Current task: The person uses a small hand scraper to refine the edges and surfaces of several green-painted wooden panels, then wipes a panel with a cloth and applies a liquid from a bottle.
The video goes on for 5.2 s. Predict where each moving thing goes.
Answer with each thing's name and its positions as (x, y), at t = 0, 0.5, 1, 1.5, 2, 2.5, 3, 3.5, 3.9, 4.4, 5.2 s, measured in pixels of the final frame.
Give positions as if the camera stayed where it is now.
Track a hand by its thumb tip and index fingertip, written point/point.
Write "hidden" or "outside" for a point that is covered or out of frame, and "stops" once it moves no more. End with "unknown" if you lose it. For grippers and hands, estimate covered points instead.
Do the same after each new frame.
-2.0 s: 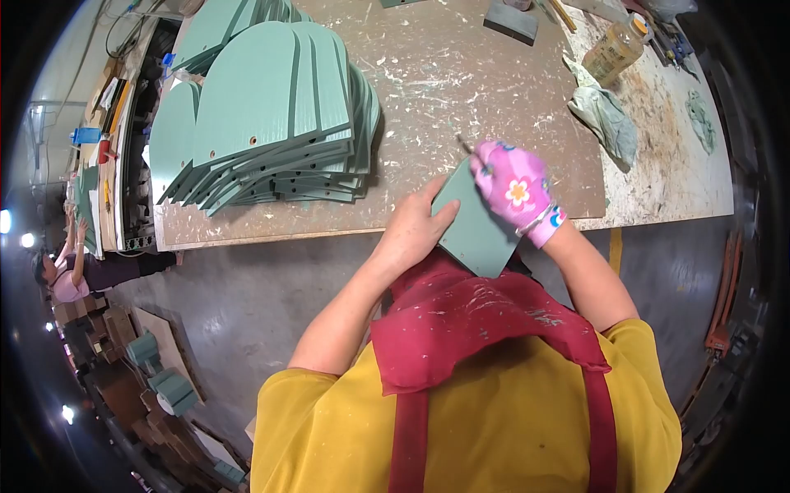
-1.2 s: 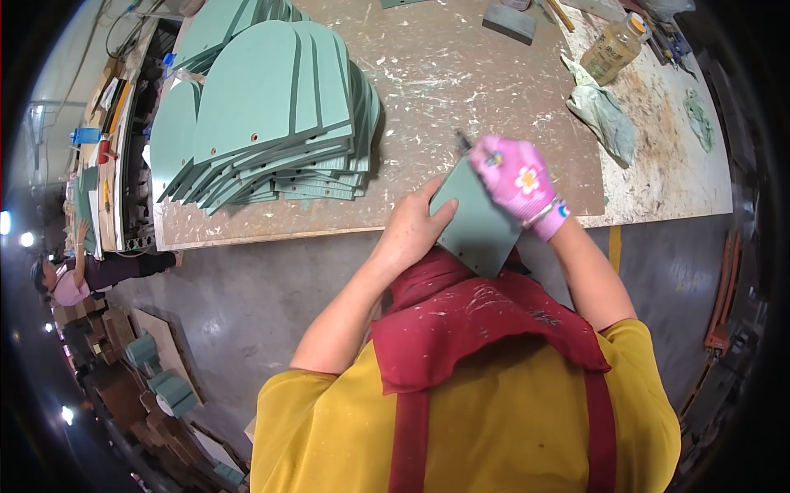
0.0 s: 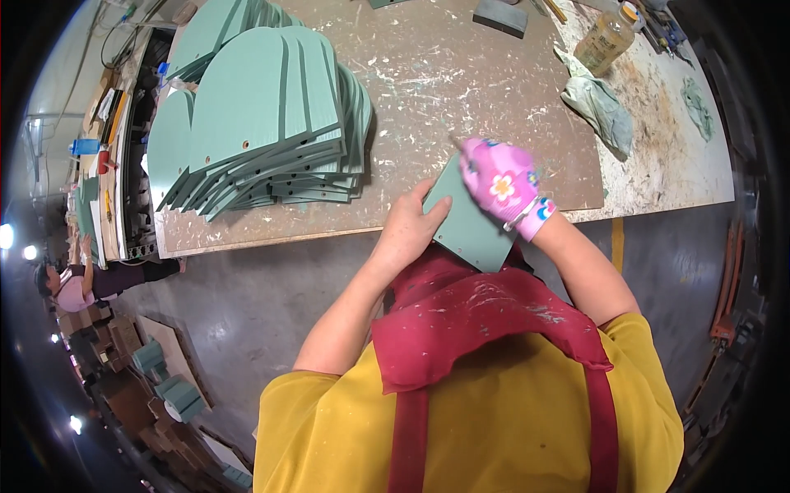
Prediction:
green arched wooden panel: (472, 218) (468, 214) (469, 211) (473, 203) (466, 195) (466, 181) (461, 192) (463, 185) (464, 188) (495, 194) (479, 175)
small metal scraper blade: (460, 148) (463, 141) (505, 168) (515, 163) (528, 245) (542, 210) (519, 211) (520, 230) (519, 244) (530, 233) (530, 82)
crumpled whitish cloth: (599, 107) (599, 107) (599, 107) (599, 107) (599, 107) (599, 107) (599, 107) (599, 107) (599, 107) (599, 107) (575, 104)
left hand: (448, 200)/(439, 182) (440, 203)/(434, 188) (448, 188)/(426, 186) (403, 220)/(399, 193) (504, 132)/(497, 127) (492, 240)/(495, 176) (469, 257)/(486, 195) (486, 252)/(489, 178) (482, 233)/(489, 162) (473, 187)/(462, 131) (458, 190)/(452, 175)
right hand: (462, 157)/(468, 157) (479, 155)/(475, 151) (507, 161)/(503, 166) (516, 155)/(513, 158) (532, 240)/(525, 240) (542, 210)/(543, 217) (517, 214)/(523, 207) (518, 233)/(520, 222) (522, 245)/(522, 241) (530, 229)/(526, 228) (571, 110)/(581, 88)

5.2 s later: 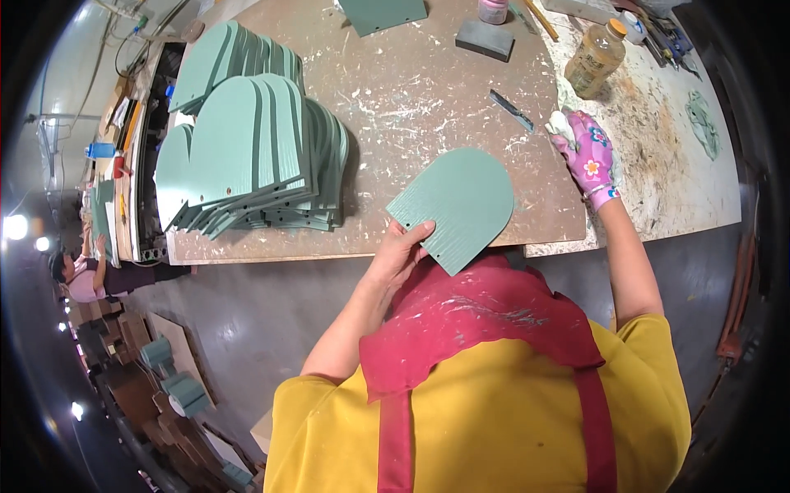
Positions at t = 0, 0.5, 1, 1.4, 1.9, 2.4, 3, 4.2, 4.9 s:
green arched wooden panel: (454, 207) (440, 228) (408, 227) (410, 212) (458, 207) (461, 195) (573, 89) (424, 227) (373, 278)
crumpled whitish cloth: (562, 128) (430, 141) (471, 166) (509, 186) hidden hidden (478, 181) stops
small grey sanding sponge: hidden hidden hidden hidden hidden hidden hidden (140, 197) (291, 288)
left hand: (432, 222)/(430, 206) (420, 246)/(418, 226) (384, 260)/(384, 237) (382, 253)/(382, 226) (401, 176)/(398, 160) (382, 187)/(377, 200) (155, 264)/(157, 257) (144, 204)/(139, 189) (286, 282)/(294, 260)
right hand: (557, 134)/(569, 110) (435, 165)/(440, 153) (468, 160)/(472, 151) (469, 210)/(467, 161) (505, 184)/(485, 161) (509, 170)/(492, 159) (599, 90)/(572, 62) (477, 222)/(491, 189) (398, 259)/(417, 208)

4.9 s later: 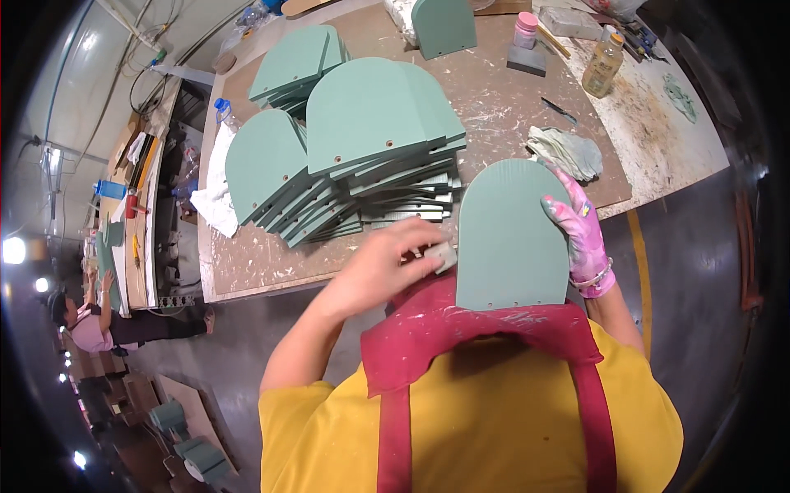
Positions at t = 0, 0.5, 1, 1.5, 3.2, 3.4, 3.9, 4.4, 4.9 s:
green arched wooden panel: (513, 237) (497, 234) (491, 234) (499, 238) (500, 192) (502, 194) (506, 215) (505, 194) (501, 193)
crumpled whitish cloth: (565, 152) (565, 152) (565, 152) (565, 152) (565, 143) (538, 148) (502, 168) (535, 120) (539, 160)
small grey sanding sponge: (441, 256) (430, 262) (447, 177) (449, 195) hidden hidden hidden hidden hidden
left hand: (436, 249)/(443, 224) (427, 269)/(430, 239) (436, 194)/(444, 157) (439, 208)/(454, 171) (482, 229)/(469, 206) (497, 223)/(486, 200) (511, 219)/(507, 202) (504, 224)/(499, 197) (490, 218)/(473, 203)
right hand: (545, 201)/(539, 168) (531, 194)/(526, 162) (528, 193)/(514, 157) (535, 199)/(520, 160) (557, 157)/(548, 143) (545, 159)/(539, 135) (509, 176)/(495, 163) (537, 142)/(523, 131) (537, 151)/(531, 150)

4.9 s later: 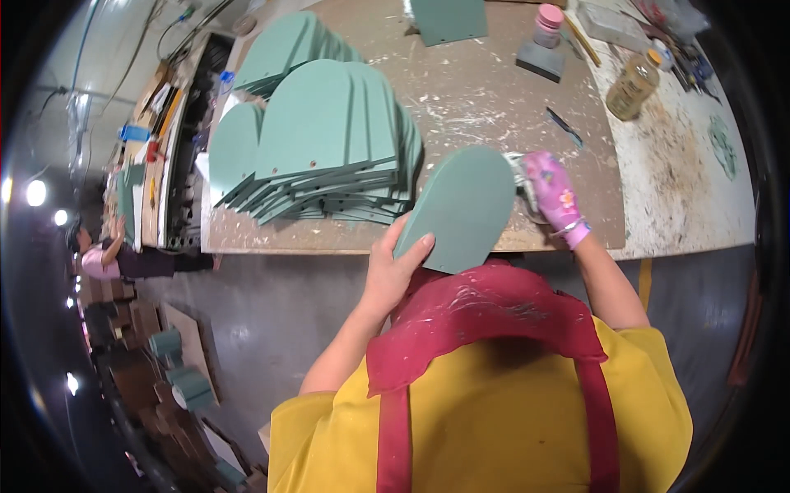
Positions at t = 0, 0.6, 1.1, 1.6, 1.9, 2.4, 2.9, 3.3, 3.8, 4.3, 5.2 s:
green arched wooden panel: (460, 210) (254, 146) (228, 138) (230, 149) stops
crumpled whitish cloth: (522, 179) (566, 181) (552, 181) (601, 170) (613, 170) (620, 184) stops
green arched wooden panel: (449, 20) (449, 20) (449, 20) (449, 20) (454, 9) (552, 117) (521, 188) (527, 196) (511, 189) (515, 161) (489, 119)
green arched wooden panel: hidden hidden hidden hidden hidden hidden hidden hidden hidden (536, 224) (504, 214)
left hand: (430, 237)/(423, 215) (188, 187)/(202, 167) (263, 137)/(237, 135) outside (429, 10)/outside (558, 64)/(532, 49) (504, 117)/(494, 105) (501, 188)/(487, 151) (486, 160)/(471, 149) (491, 113)/(478, 124) (512, 169)/(499, 166)
right hand: (525, 167)/(523, 164) (574, 167)/(570, 156) (564, 175)/(559, 165) (610, 174)/(610, 162) (612, 184)/(624, 152) (590, 124)/(576, 89) (557, 148)/(549, 124) (568, 177)/(558, 159) (549, 178)/(552, 162) (560, 202)/(552, 183) (568, 114)/(570, 109)

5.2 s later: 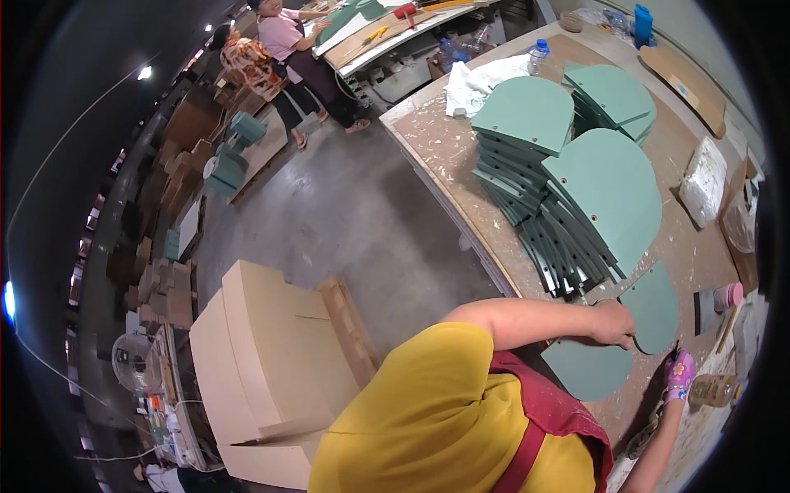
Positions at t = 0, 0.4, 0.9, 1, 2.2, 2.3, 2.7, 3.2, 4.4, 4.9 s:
small metal scraper blade: hidden hidden (580, 439) (580, 438) (586, 418) (587, 416) (588, 401) (588, 409) (577, 412) (575, 410)
left hand: (626, 350)/(621, 338) (617, 351)/(613, 342) (566, 408)/(603, 394) (559, 408)/(598, 398) (545, 390)/(585, 390) (544, 385)/(583, 386) (539, 380)/(579, 382) (541, 382)/(582, 380) (548, 387)/(586, 378) (544, 371)/(601, 364)
right hand: (674, 358)/(678, 357) (673, 377)/(681, 373) (580, 441)/(577, 444) (572, 438)/(572, 439) (582, 423)/(591, 419) (582, 423)/(590, 418) (579, 416)/(588, 410) (575, 420)/(582, 415) (565, 417)/(573, 413) (567, 413)/(572, 410)

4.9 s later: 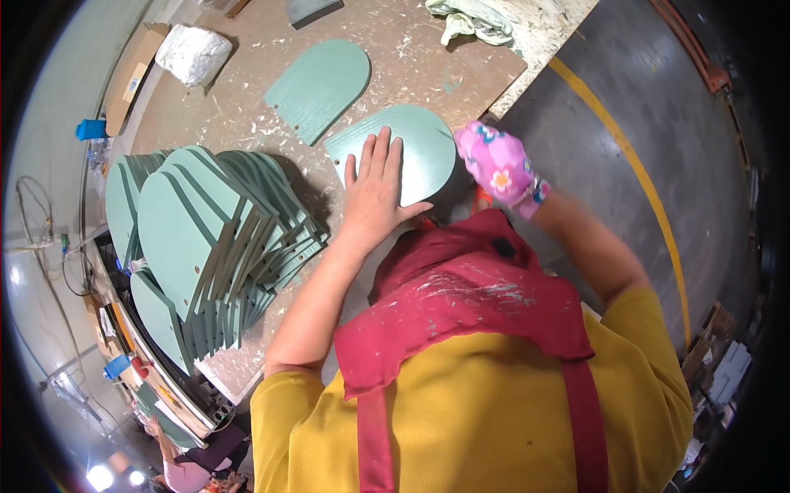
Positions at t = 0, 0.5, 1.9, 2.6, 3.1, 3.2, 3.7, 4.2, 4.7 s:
small metal scraper blade: (462, 144) (422, 177) (504, 104) (451, 157) (466, 144) (476, 141) (542, 136) (475, 165) (480, 158)
green arched wooden panel: (391, 155) (376, 153) (425, 127) (424, 191) (448, 169) (455, 166) (492, 164) (419, 190) (409, 161)
left hand: (423, 207)/(393, 138) (384, 169)/(352, 122) (383, 110)/(371, 97) (343, 132)/(342, 122) (383, 78)/(372, 83) (367, 61)/(364, 68) (375, 72)/(406, 78) (373, 169)/(365, 157) (365, 142)/(354, 116)
right hand: (468, 154)/(463, 149) (418, 179)/(416, 168) (501, 105)/(489, 92) (429, 152)/(417, 137) (456, 143)/(449, 127) (465, 142)/(459, 127) (531, 151)/(522, 144) (472, 158)/(473, 153) (480, 152)/(483, 151)

